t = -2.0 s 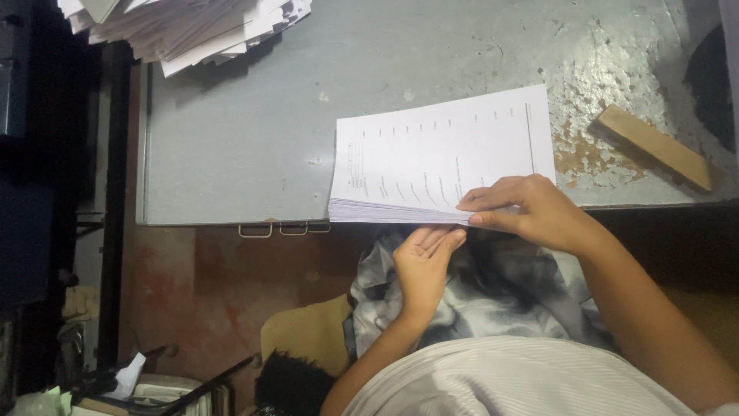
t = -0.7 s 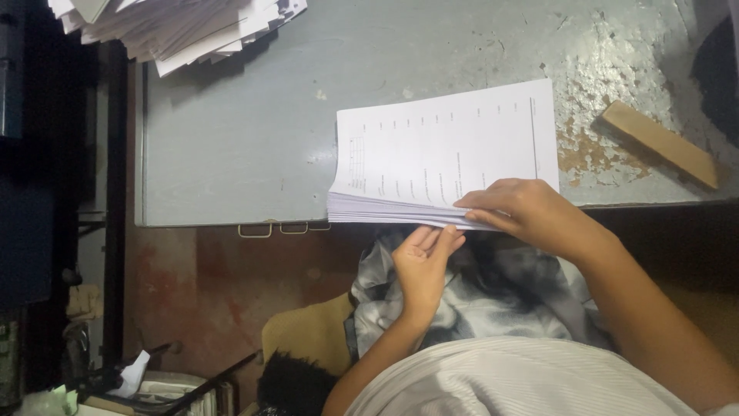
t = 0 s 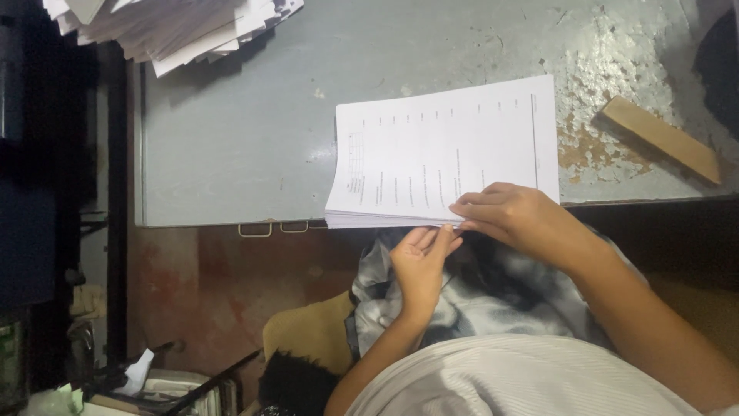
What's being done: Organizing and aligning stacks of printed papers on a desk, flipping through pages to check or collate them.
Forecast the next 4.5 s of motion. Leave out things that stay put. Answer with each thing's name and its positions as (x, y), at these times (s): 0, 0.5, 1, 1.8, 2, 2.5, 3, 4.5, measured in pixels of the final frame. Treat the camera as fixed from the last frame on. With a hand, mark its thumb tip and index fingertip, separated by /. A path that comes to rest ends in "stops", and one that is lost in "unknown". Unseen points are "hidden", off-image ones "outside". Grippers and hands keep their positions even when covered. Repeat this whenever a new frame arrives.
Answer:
left hand: (453, 228)/(445, 218) (454, 230)/(446, 220) (451, 235)/(442, 225) (433, 234)/(442, 231) (444, 229)/(445, 221) (448, 217)/(448, 208) (435, 211)/(450, 208) (361, 229)/(362, 218)
right hand: (460, 228)/(456, 219) (463, 225)/(457, 218) (474, 207)/(467, 199) (471, 197)/(462, 187) (470, 188)/(459, 175) (470, 180)/(459, 167) (466, 197)/(455, 181) (654, 201)/(615, 214)

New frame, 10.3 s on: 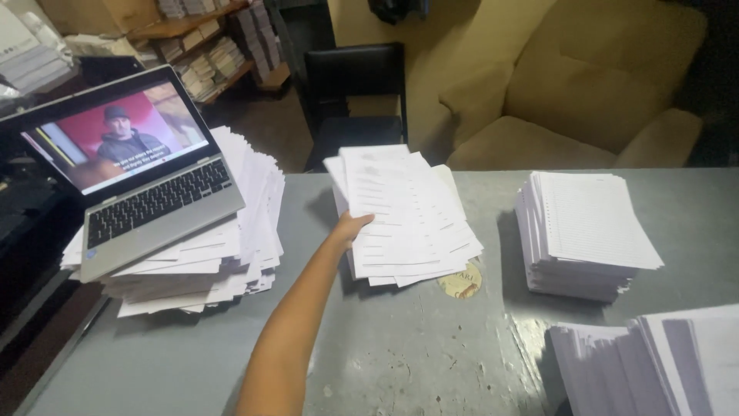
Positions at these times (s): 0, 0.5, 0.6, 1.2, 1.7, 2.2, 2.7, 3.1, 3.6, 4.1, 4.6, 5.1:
bunch of loose printed sheets: (404, 214) (393, 314) (391, 339) outside outside hidden hidden hidden hidden hidden hidden hidden

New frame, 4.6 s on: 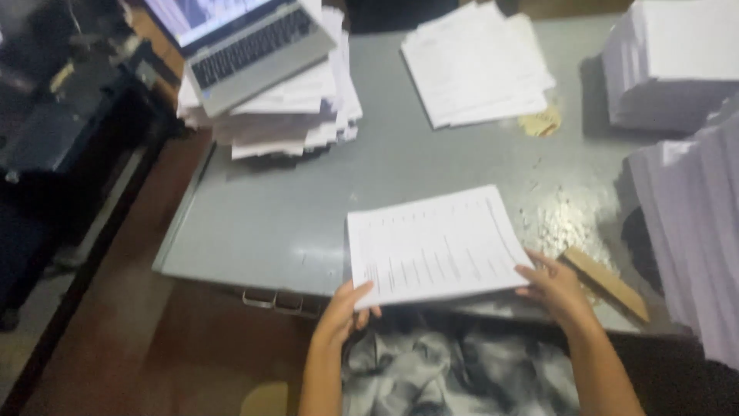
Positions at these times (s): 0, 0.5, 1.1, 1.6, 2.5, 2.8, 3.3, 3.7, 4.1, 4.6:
stack of printed papers: (436, 246) (438, 250) (437, 251) (449, 246) (448, 247) (449, 255) (449, 252) (461, 252) (477, 252) (453, 252)
large folded printed sheet: hidden hidden hidden hidden hidden hidden hidden (305, 273) (279, 236) (452, 249)
left hand: (372, 282)/(379, 286) (371, 284)/(375, 283) (356, 273)/(387, 283) (431, 304)/(418, 297) (430, 305)/(424, 299) (423, 302)/(418, 303) (364, 274)/(360, 268) (235, 324)/(235, 307) (213, 319)/(210, 320) (379, 276)/(372, 260)
right hand: (518, 270)/(523, 253) (520, 281)/(535, 257) (450, 313)/(438, 295) (453, 303)/(441, 288) (455, 304)/(446, 289) (436, 314)/(433, 286) (460, 295)/(456, 279) (459, 313)/(430, 289) (492, 288)/(471, 271) (532, 286)/(545, 258)

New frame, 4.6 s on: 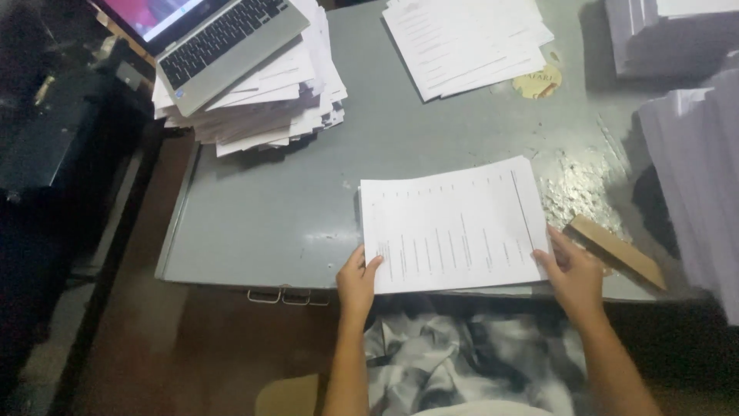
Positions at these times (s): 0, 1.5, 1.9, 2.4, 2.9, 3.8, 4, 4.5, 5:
large folded printed sheet: (451, 225) (446, 260) (449, 266) (443, 244) (443, 204) (439, 207) stops
left hand: (379, 260)/(372, 244) (360, 280)/(353, 283) (381, 297)/(380, 279) (368, 271)/(363, 276) (381, 266)/(365, 267) (385, 269)/(391, 257) (433, 292)/(423, 267) (435, 294)/(424, 271) (428, 290)/(425, 272)
right hand: (537, 256)/(550, 226) (525, 282)/(529, 269) (528, 294)/(507, 268) (529, 259)/(524, 249) (516, 257)/(541, 256) (509, 253)/(531, 225) (510, 255)/(527, 254) (509, 254)/(527, 256) (442, 294)/(427, 267)

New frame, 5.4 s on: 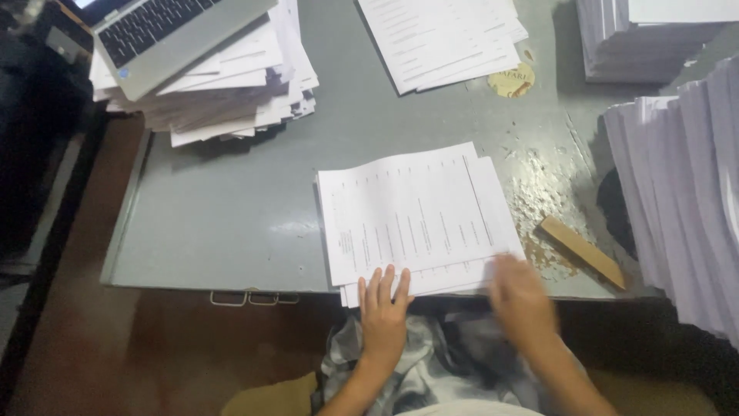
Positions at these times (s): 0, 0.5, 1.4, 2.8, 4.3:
large folded printed sheet: (408, 216) (405, 211) (404, 214) (422, 209) (424, 206)
flat wooden stick: (582, 251) (497, 259) (481, 258) (473, 247) (500, 232)
left hand: (409, 294)/(407, 272) (409, 293)/(405, 270) (401, 302)/(414, 273) (438, 292)/(415, 262) (443, 294)/(428, 259)
right hand: (490, 282)/(497, 258) (447, 281)/(430, 265) (441, 281)/(424, 265) (445, 271)/(420, 254) (467, 226)/(461, 221)

